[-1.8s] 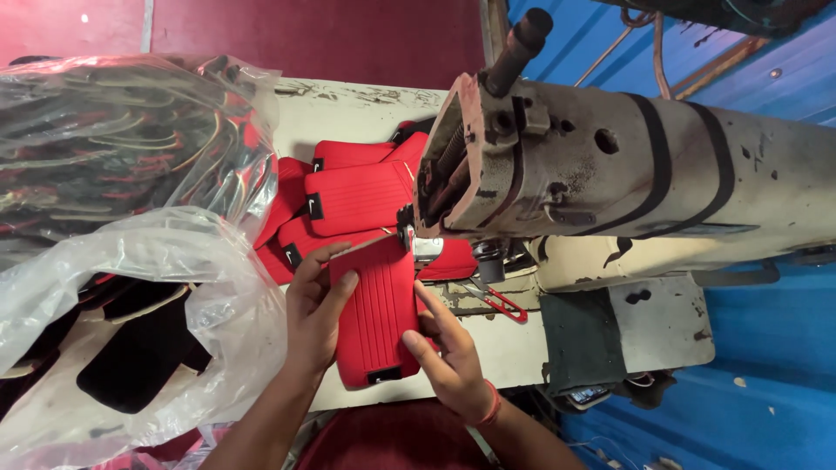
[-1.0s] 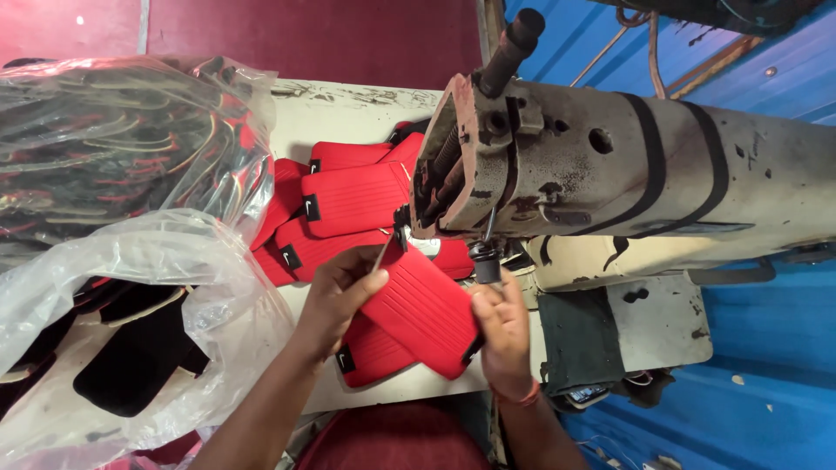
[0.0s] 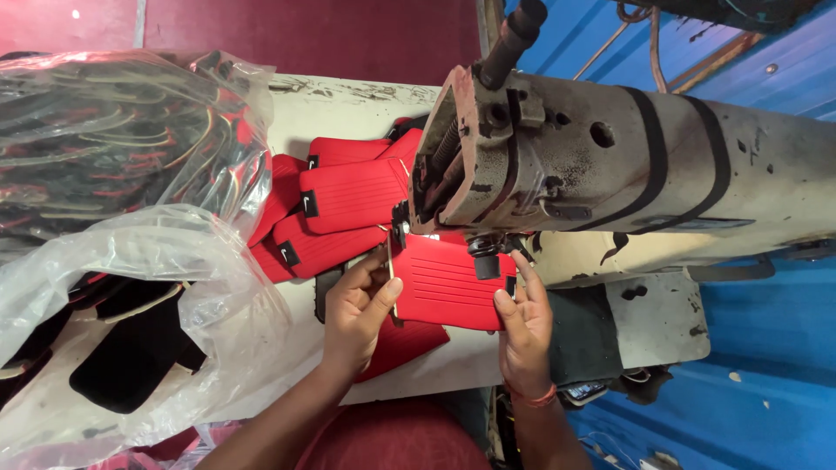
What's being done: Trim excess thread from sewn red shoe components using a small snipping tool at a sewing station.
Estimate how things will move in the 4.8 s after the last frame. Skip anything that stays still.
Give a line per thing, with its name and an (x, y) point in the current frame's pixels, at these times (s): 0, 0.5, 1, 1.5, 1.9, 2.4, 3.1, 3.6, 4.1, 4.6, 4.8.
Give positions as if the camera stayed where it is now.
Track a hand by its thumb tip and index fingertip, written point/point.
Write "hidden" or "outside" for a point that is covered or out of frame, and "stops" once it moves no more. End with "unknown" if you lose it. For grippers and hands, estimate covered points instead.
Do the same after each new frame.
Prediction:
red ribbed shoe strap with black logo tab: (452, 283) (449, 265) (444, 244) (440, 236) (438, 236) (435, 234) (359, 215) (363, 213) (366, 221) (340, 265) (338, 263)
left hand: (396, 285)/(393, 252) (393, 266)/(389, 240) (386, 236)/(381, 208) (384, 217)/(378, 186) (384, 215)/(380, 183) (382, 211)/(374, 182) (374, 254)/(367, 231) (366, 256)/(356, 239) (323, 224)/(345, 217) (367, 288)/(359, 267) (367, 285)/(358, 263)
right hand: (498, 297)/(514, 253) (502, 273)/(514, 233) (500, 248)/(504, 216) (499, 226)/(486, 226) (493, 224)/(488, 205) (488, 218)/(487, 196) (457, 263)/(472, 236) (402, 347)/(404, 324) stops

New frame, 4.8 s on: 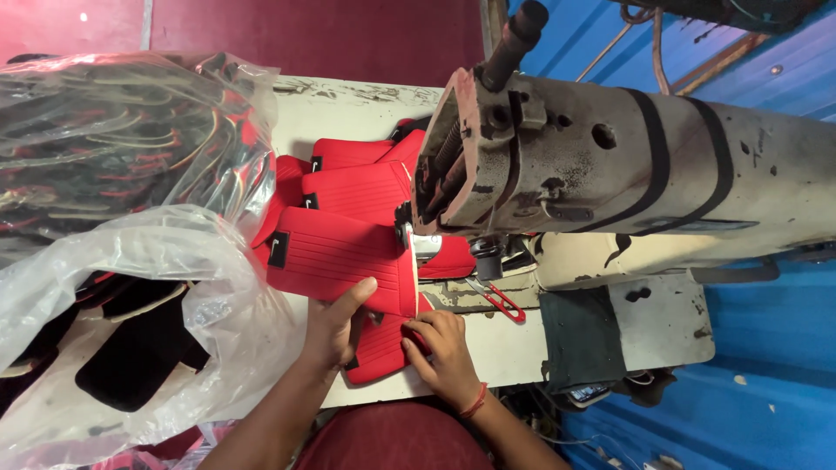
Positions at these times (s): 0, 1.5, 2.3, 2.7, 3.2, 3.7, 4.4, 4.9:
red ribbed shoe strap with black logo tab: (342, 261) (334, 202) (331, 192) (316, 224) (457, 302) (457, 295) (456, 292) (459, 281)
left hand: (371, 283)/(362, 262) (356, 219)/(349, 200) (317, 205)/(319, 191) (261, 255)/(276, 198) (378, 320)/(381, 309) (396, 296)/(396, 274) (394, 287)/(395, 269) (391, 287)/(395, 268)
right hand: (406, 343)/(407, 324) (406, 340)/(407, 323) (405, 341)/(407, 325) (414, 341)/(416, 326) (516, 359)/(494, 308) (500, 341)/(526, 290) (498, 332)/(528, 284) (503, 316)/(525, 267)

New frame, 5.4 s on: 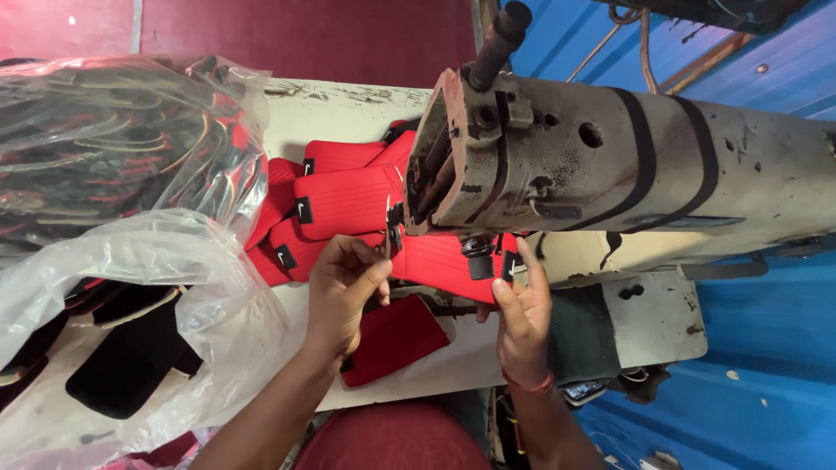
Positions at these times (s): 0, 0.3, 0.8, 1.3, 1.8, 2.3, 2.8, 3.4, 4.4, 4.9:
red ribbed shoe strap with black logo tab: (451, 261) (447, 244) (431, 236) (433, 236) (359, 207) (357, 213) (361, 221) (336, 267) (342, 255) (338, 233)
left hand: (388, 265)/(372, 258) (384, 246)/(366, 245) (380, 227)/(364, 227) (392, 212)/(390, 216) (372, 252)/(377, 239) (369, 255)/(369, 245) (332, 251)/(354, 249) (360, 294)/(353, 271) (369, 278)/(360, 260) (367, 247)/(358, 233)
right hand: (501, 284)/(518, 239) (499, 265)/(512, 227) (495, 247)/(498, 232) (493, 240)/(495, 206) (426, 323)/(429, 299) (410, 339)/(409, 323) (410, 341)/(407, 329) (410, 338)/(408, 328) (411, 340)/(409, 328) (644, 262)/(685, 256)

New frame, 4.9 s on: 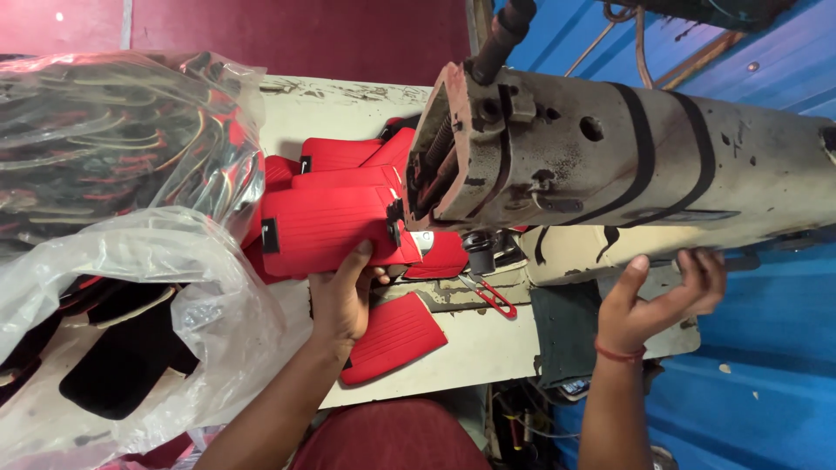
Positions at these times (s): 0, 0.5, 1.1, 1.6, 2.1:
red ribbed shoe strap with black logo tab: (337, 231) (330, 218) (325, 212) (359, 105) (351, 113)
left hand: (366, 246)/(357, 231) (359, 230)/(356, 219) (366, 230)/(361, 214) (376, 155)/(374, 133) (378, 163)/(380, 141)
right hand: (642, 260)/(683, 253) (621, 267)/(664, 260) outside unknown

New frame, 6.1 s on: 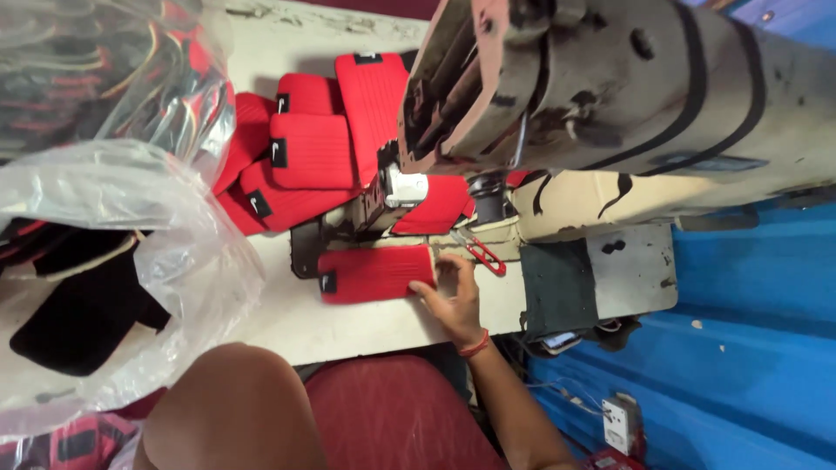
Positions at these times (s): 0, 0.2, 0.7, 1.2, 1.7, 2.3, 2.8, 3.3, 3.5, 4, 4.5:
red ribbed shoe strap with black logo tab: (374, 111) (374, 111) (374, 111) (374, 111) (374, 111) (374, 111) (374, 92) (368, 84) (367, 66) (350, 91) (347, 93)
red ribbed shoe strap with black logo tab: (376, 274) (392, 275) (375, 302) (315, 187) (309, 176) (309, 161) (305, 149) stops
red thread snips: (479, 252) (479, 252) (479, 252) (479, 252) (479, 252) (491, 255) (506, 266) hidden hidden hidden (496, 207)
right hand: (415, 286)/(440, 259) (429, 289)/(440, 273) (446, 284)/(459, 267) (406, 259)/(407, 221) (407, 302)/(407, 278) (484, 274)/(497, 250) (494, 274)/(490, 257) (461, 198)/(460, 199) (462, 195)/(459, 187) (470, 192)/(469, 192) (492, 226)/(501, 205)

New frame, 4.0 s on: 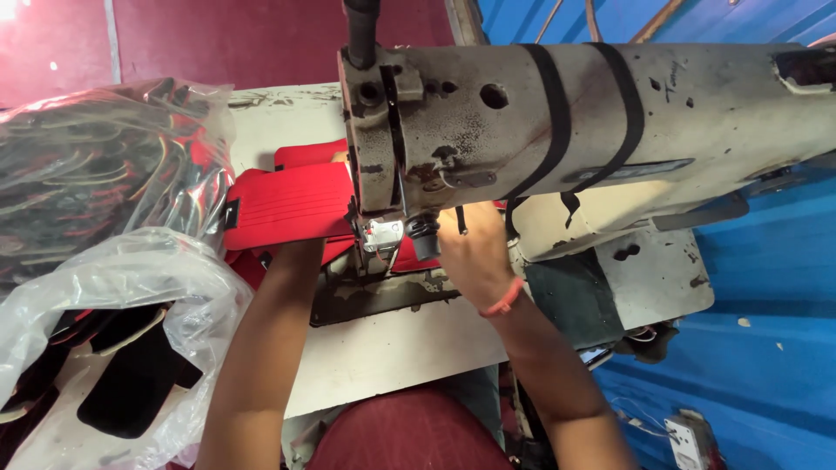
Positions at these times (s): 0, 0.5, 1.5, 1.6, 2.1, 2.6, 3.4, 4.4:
red ribbed shoe strap with black logo tab: (290, 205) (290, 205) (288, 229) (284, 226) (352, 320) (358, 319) (362, 305) (425, 277)
red thread snips: hidden (459, 239) (470, 292) (461, 285) (466, 301) stops
left hand: (339, 195)/(343, 178) (325, 240)/(331, 221) (287, 196)/(301, 176) (271, 201)/(285, 194) (341, 299)/(312, 247) (336, 296)/(323, 268) (320, 257)/(328, 246) (367, 276)/(368, 253)
right hand: (442, 226)/(440, 225) (466, 255)/(469, 234) (462, 308)/(469, 283) (453, 307)/(457, 285) (392, 358)/(396, 302) (396, 360)/(401, 304) (402, 342)/(404, 291) (474, 286)/(487, 241)

